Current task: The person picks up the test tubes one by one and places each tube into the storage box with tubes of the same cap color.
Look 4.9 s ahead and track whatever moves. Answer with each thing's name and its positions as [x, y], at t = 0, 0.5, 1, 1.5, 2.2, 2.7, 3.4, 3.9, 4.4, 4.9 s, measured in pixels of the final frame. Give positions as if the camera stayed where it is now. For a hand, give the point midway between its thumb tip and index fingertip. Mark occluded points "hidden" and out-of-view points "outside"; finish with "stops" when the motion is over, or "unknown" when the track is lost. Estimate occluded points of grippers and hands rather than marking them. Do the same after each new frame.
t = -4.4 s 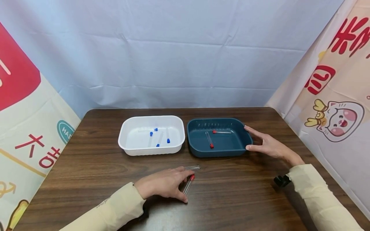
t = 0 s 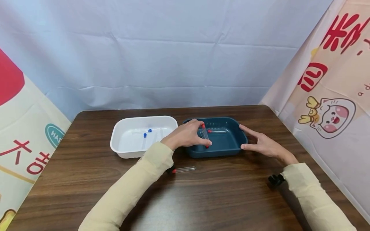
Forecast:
left hand: [212, 134] [215, 133] [216, 134] [214, 130] [207, 124] [199, 130] [191, 144] [189, 156] [187, 164] [185, 166]

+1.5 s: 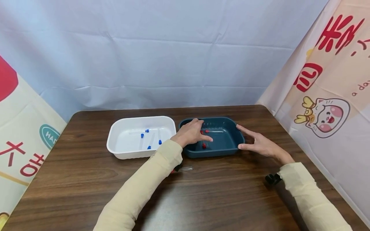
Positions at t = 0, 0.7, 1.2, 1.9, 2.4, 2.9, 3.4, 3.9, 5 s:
clear test tube with red cap: [182, 169] [182, 169] [182, 169] [182, 169] [182, 169] [182, 169] [182, 169] [181, 172] [179, 177]
left hand: [212, 130] [204, 124] [197, 130] [188, 144] [186, 156] [184, 164] [183, 166] [184, 169] [185, 177]

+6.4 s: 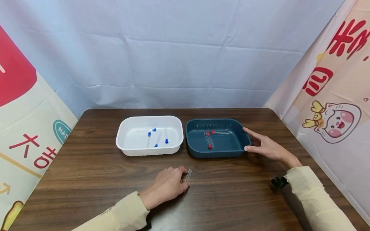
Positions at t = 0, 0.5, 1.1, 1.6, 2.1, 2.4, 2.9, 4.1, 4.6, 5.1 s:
clear test tube with red cap: [187, 180] [186, 181] [187, 180] [187, 180] [187, 179] [187, 178] [195, 170] [200, 135] [202, 131] hidden
left hand: [193, 178] [193, 176] [194, 180] [194, 180] [194, 180] [195, 180] [203, 171] [207, 136] [208, 132] unknown

